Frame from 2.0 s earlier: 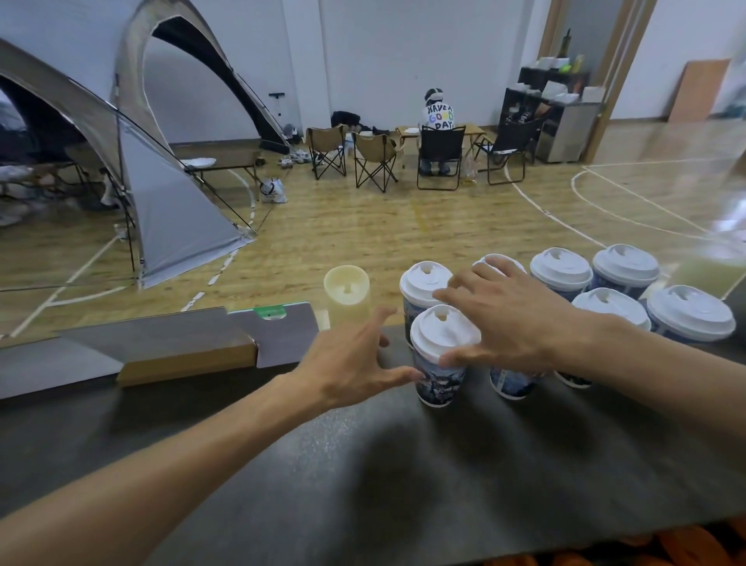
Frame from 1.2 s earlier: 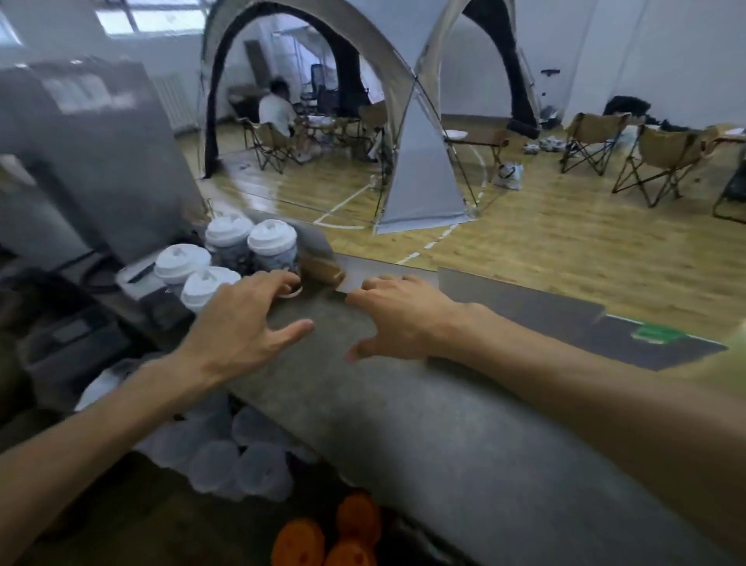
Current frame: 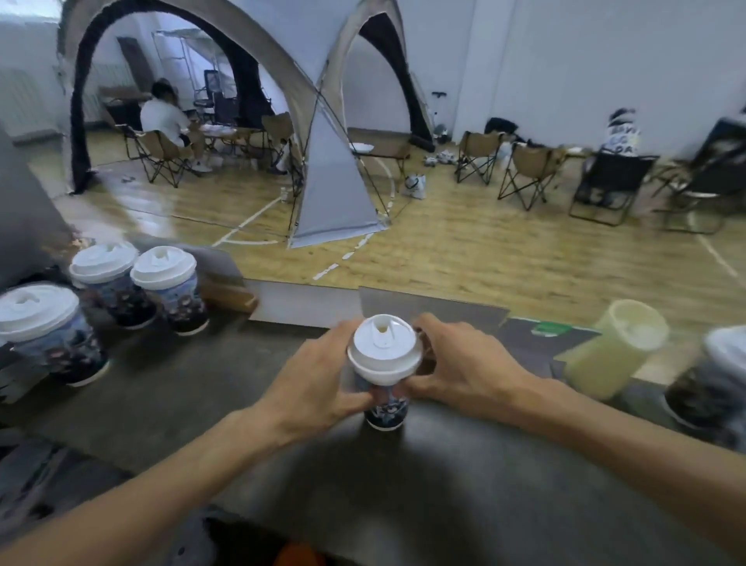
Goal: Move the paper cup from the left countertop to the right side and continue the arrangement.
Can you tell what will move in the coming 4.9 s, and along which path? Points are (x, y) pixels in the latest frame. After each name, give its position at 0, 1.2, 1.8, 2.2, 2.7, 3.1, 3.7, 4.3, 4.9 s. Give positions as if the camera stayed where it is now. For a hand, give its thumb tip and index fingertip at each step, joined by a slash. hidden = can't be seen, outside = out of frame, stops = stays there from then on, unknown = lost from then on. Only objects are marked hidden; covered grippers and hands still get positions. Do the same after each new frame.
printed paper cup with white lid: (385, 371) (678, 449) (680, 458) (695, 464) (713, 469) (717, 469) (700, 463) (699, 462) outside
left hand: (388, 396)/(379, 322) (637, 483)/(627, 386) (623, 482)/(628, 389) (626, 483)/(628, 390) (646, 451)/(639, 393) (638, 453)/(637, 390) (604, 410)/(621, 396) (611, 390)/(616, 392) outside
right hand: (390, 388)/(408, 341) (641, 390)/(673, 418) (673, 427)/(628, 389) (676, 467)/(650, 398) (674, 465)/(641, 388) (676, 462)/(655, 390) (677, 464)/(637, 381) (676, 460)/(641, 377) outside

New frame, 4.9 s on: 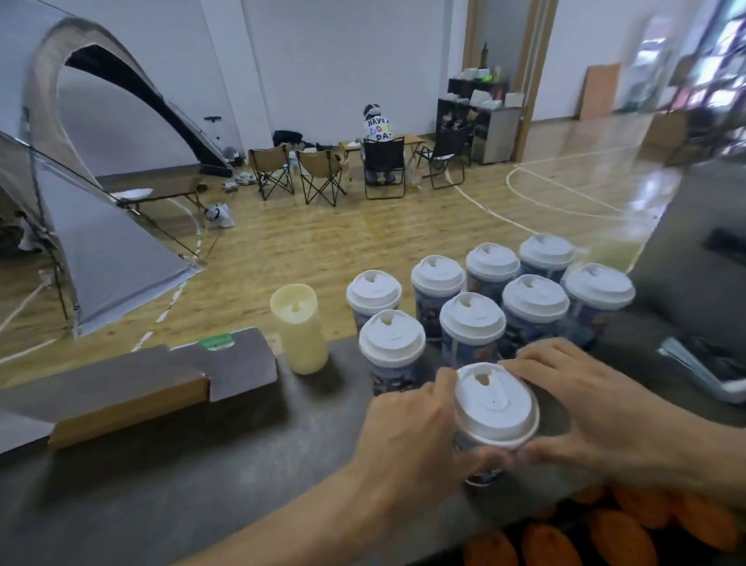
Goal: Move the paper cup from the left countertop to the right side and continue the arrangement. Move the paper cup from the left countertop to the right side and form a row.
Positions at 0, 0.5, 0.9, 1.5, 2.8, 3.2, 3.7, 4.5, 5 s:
printed paper cup with white lid: (490, 422) (656, 362) (660, 360) (634, 363) stops
printed paper cup with white lid: hidden hidden hidden hidden outside outside (244, 441) (276, 436) (275, 434)
left hand: (518, 462)/(465, 384) (681, 372)/(626, 324) (682, 375)/(636, 327) (359, 343)/(340, 311) outside outside (266, 465)/(244, 387) (288, 453)/(265, 386) (289, 449)/(266, 377)
right hand: (510, 469)/(481, 370) (682, 374)/(651, 313) (693, 382)/(664, 307) (378, 372)/(345, 291) outside outside (268, 436)/(239, 376) (292, 373)/(294, 387) (296, 393)/(280, 376)

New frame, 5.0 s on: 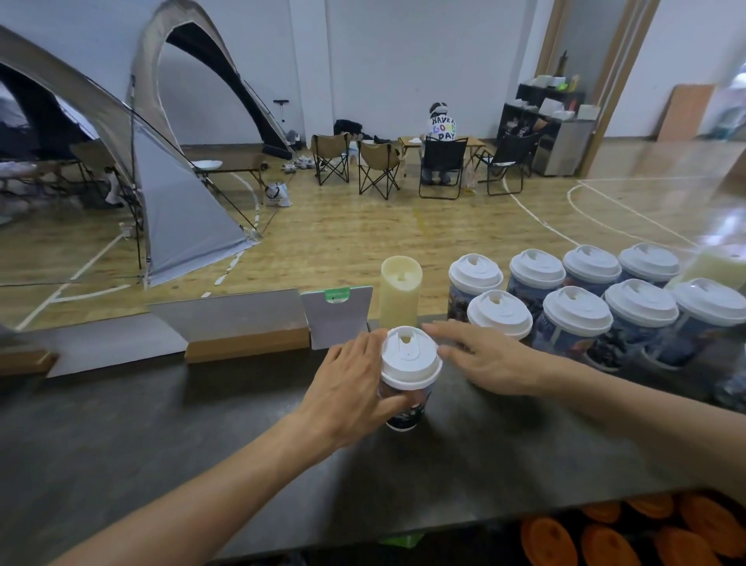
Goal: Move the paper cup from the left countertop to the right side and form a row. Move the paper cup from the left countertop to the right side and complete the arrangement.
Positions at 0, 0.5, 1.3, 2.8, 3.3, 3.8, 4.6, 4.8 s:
printed paper cup with white lid: (407, 377) (408, 377) (407, 377) (430, 377) (726, 375) outside hidden hidden
left hand: (423, 390)/(398, 328) (423, 393)/(395, 330) (407, 376)/(399, 330) (435, 408)/(396, 347) (736, 426)/(656, 353) outside/(705, 341) (267, 354)/(241, 290) (14, 392)/outside
right hand: (432, 345)/(411, 330) (432, 365)/(420, 323) (424, 382)/(424, 324) (436, 387)/(428, 331) (694, 411)/(655, 342) outside/(715, 339) (289, 353)/(273, 294) (56, 393)/(67, 336)

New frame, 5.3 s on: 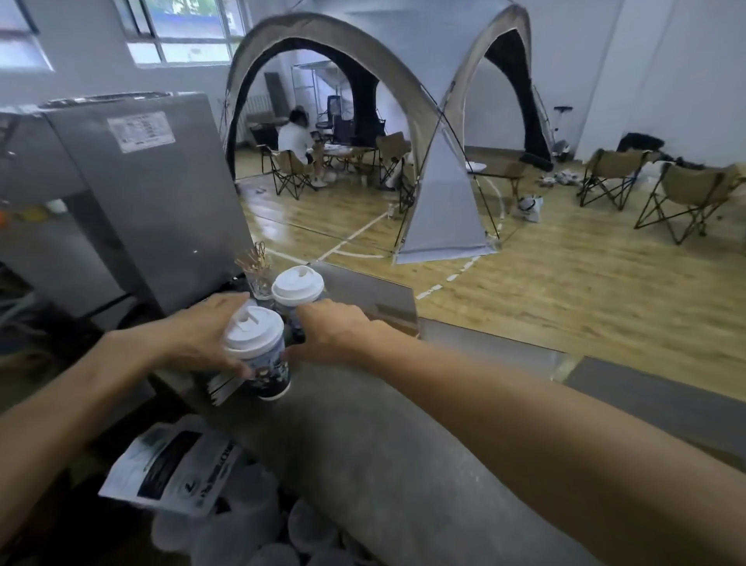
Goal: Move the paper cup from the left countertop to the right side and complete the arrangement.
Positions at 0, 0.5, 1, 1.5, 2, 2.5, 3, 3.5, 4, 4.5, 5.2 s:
printed paper cup with white lid: (260, 351) (311, 360) outside outside outside outside outside outside outside outside outside
left hand: (255, 378)/(252, 301) (319, 382)/(328, 318) outside outside outside outside outside outside outside outside outside
right hand: (282, 355)/(298, 327) (322, 367)/(333, 327) outside outside outside outside outside outside outside outside outside

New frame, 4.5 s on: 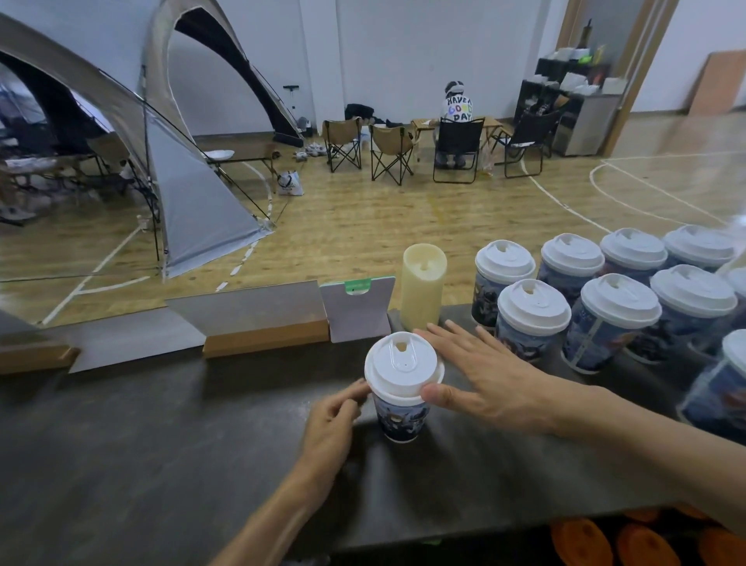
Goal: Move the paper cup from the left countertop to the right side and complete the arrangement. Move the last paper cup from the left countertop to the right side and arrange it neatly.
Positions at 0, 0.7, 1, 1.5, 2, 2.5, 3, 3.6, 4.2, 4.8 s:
printed paper cup with white lid: (402, 386) (403, 384) (410, 381) (669, 378) outside (556, 348) stops
printed paper cup with white lid: outside outside outside outside outside outside outside outside (98, 365) (343, 377)
left hand: (357, 400)/(386, 379) (389, 332)/(400, 343) (377, 332)/(387, 334) (640, 435)/(590, 351) (740, 418)/(698, 340) (523, 380)/(471, 303) outside outside (68, 389)/(72, 338) (347, 390)/(335, 330)
right hand: (421, 390)/(409, 328) (420, 388)/(408, 326) (419, 385)/(409, 327) (600, 412)/(577, 340) (726, 403)/(679, 329) (538, 366)/(499, 283) outside outside (74, 384)/(84, 310) (349, 398)/(350, 327)

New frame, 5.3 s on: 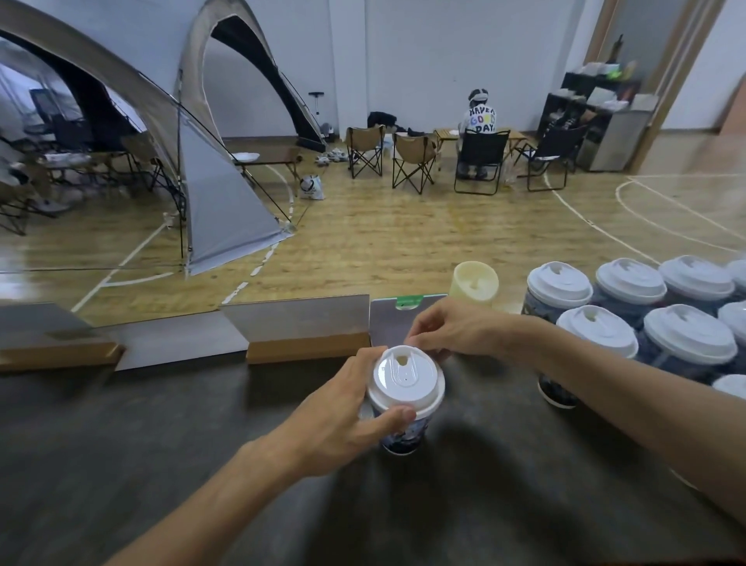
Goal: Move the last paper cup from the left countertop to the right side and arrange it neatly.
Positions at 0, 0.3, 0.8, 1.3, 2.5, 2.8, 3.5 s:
printed paper cup with white lid: (404, 399) (405, 398) (410, 395) (412, 398) (410, 392) (420, 395) (694, 439)
left hand: (418, 412)/(403, 356) (419, 414)/(402, 353) (418, 408)/(406, 348) (420, 408)/(409, 350) (383, 354)/(390, 360) (393, 374)/(399, 355) (654, 460)/(652, 383)
right hand: (401, 345)/(405, 354) (403, 346)/(408, 356) (440, 367)/(416, 335) (428, 398)/(416, 340) (417, 412)/(414, 348) (427, 409)/(417, 340) (702, 467)/(667, 404)

